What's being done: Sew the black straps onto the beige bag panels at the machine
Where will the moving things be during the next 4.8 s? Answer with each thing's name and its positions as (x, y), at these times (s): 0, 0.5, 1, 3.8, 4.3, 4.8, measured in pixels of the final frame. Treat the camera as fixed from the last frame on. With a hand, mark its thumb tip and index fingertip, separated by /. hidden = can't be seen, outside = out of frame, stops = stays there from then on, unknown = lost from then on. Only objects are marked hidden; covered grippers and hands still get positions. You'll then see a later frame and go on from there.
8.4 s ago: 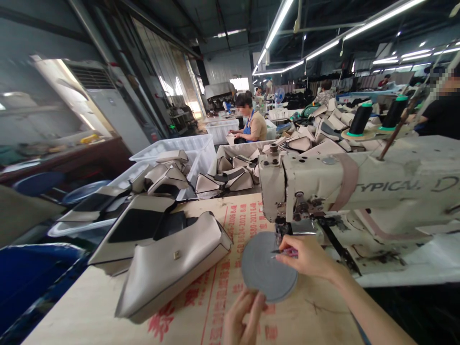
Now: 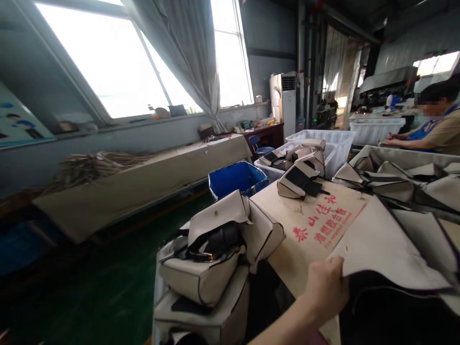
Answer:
beige bag with black flap and strap: (399, 273) (423, 308) (441, 273) hidden hidden (436, 279)
left hand: (348, 278)/(350, 275) (385, 307)/(387, 310) (399, 229)/(398, 242) unknown

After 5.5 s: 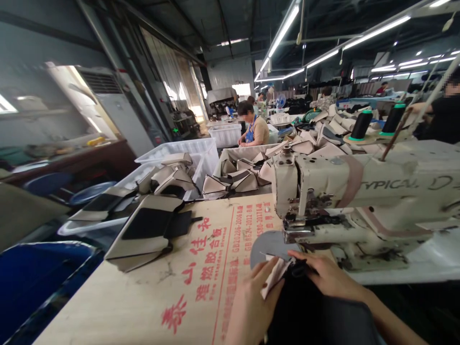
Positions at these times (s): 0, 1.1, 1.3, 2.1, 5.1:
beige bag with black flap and strap: (302, 307) (299, 314) (299, 321) (299, 323) (255, 274)
left hand: (280, 280)/(283, 260) (288, 259)/(277, 275) (288, 258)/(280, 276) (279, 277)/(292, 267) (291, 227)/(275, 233)
right hand: (302, 269)/(286, 252) (303, 275)/(298, 270) (305, 274)/(293, 266) (301, 273)/(288, 265) (288, 236)/(281, 237)

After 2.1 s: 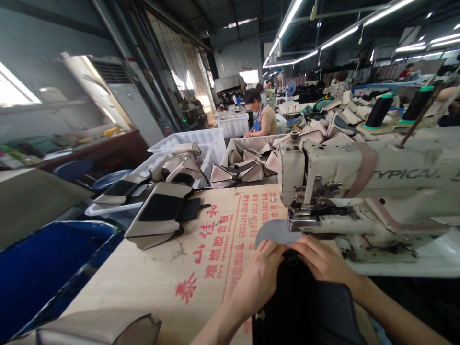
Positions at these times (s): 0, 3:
beige bag with black flap and strap: (298, 302) (258, 257)
left hand: (280, 261)/(294, 252) (295, 215)/(278, 220)
right hand: (302, 258)/(290, 250) (291, 224)/(284, 224)

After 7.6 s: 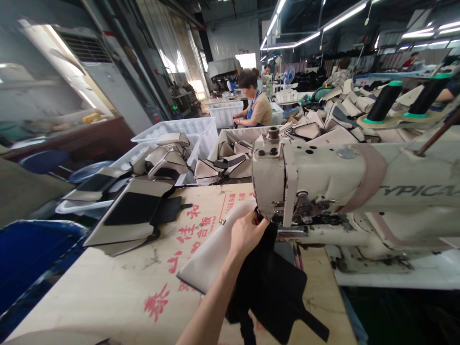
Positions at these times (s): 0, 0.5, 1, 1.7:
beige bag with black flap and strap: (252, 264) (249, 266) (244, 264) (243, 269)

